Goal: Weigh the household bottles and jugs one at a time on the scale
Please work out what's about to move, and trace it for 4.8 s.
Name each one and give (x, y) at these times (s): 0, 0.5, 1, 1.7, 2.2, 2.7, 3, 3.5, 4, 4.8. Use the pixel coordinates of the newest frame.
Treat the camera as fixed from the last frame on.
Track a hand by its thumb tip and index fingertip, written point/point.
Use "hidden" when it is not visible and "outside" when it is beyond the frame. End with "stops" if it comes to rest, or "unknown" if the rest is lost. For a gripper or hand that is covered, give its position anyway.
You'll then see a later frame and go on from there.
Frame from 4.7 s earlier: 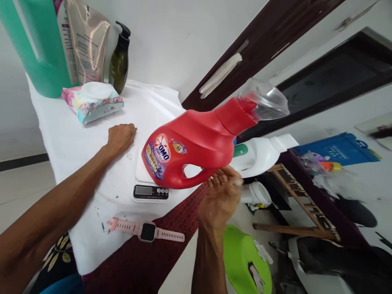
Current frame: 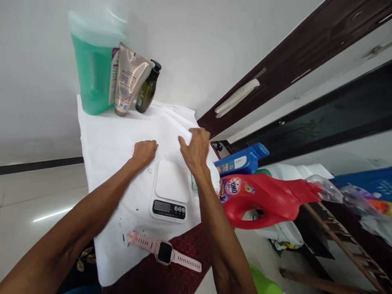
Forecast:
beige squeeze tube: (129, 79) hidden hidden (209, 161) (215, 152) (224, 146) (228, 144) (234, 143) stops
dark green pump bottle: (147, 90) (147, 90) (147, 90) (147, 90) (147, 90) (147, 90) (147, 90) (147, 90) (145, 93) (189, 141)
left hand: (156, 146)/(153, 149) (151, 150)/(154, 157) (153, 147)/(155, 150) stops

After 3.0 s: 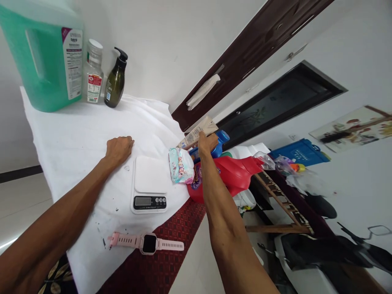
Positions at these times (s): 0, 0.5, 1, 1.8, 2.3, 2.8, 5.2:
dark green pump bottle: (115, 82) (115, 82) (111, 85) (160, 133) (168, 162) (172, 159) (196, 187)
right hand: (200, 132)/(202, 133) (174, 113)/(190, 103) (104, 67)/(121, 72) (164, 117)/(168, 119) (173, 157)/(174, 146) (167, 160)/(178, 146) unknown

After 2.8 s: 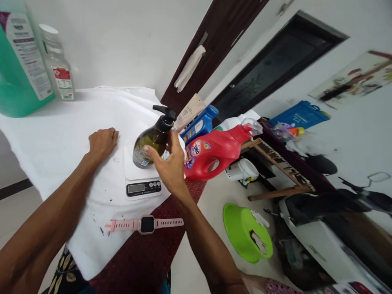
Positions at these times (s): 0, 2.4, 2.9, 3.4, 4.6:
dark green pump bottle: (152, 142) (200, 160) stops
translucent green detergent jug: (18, 61) hidden (16, 69) (156, 83) (173, 129)

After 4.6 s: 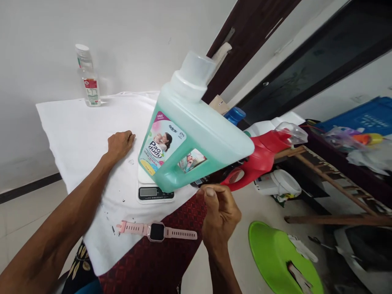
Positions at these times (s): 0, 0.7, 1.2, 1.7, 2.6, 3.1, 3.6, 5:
translucent green detergent jug: (187, 135) (183, 119) hidden hidden (199, 98) stops
small clear bottle with white cap: (89, 78) (89, 78) (89, 78) (89, 78) (85, 70) (87, 86) (153, 137) (157, 140)
left hand: (132, 136)/(130, 141) (132, 136)/(131, 142) (132, 136)/(131, 142) (132, 133)/(132, 139) (105, 87)/(75, 62) (100, 92)/(83, 80) (174, 153)/(163, 128) (136, 131)/(131, 132)
right hand: (210, 187)/(205, 190) (218, 94)/(207, 127) unknown

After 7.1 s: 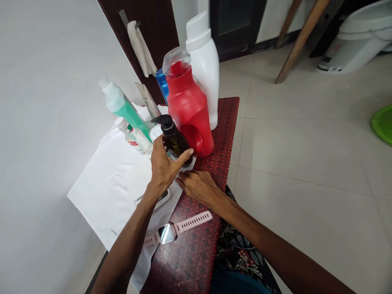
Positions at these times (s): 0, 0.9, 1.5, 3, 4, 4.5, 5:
pink and blue wet wipes pack: (157, 134) (157, 134) (157, 134) (157, 134) (160, 142) (127, 171) (130, 179)
dark green pump bottle: (176, 143) (120, 168) (123, 165) hidden (62, 168) stops
left hand: (192, 150)/(171, 136) (133, 171)/(117, 162) (119, 175)/(102, 162) unknown

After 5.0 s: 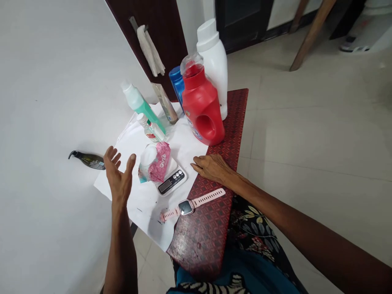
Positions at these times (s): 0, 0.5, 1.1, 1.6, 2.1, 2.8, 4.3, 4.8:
pink and blue wet wipes pack: (155, 163) (154, 162) (91, 181) (96, 176) stops
small clear bottle with white cap: (151, 129) (151, 129) (151, 129) (151, 129) (150, 127) (139, 156) (105, 151) (101, 146)
left hand: (135, 156)/(115, 146) (153, 168)/(141, 165) (90, 182)/(82, 190) (103, 172)/(88, 181) (162, 129)/(145, 128) (152, 157)/(141, 153) (115, 153)/(108, 157) (112, 149)/(102, 151)

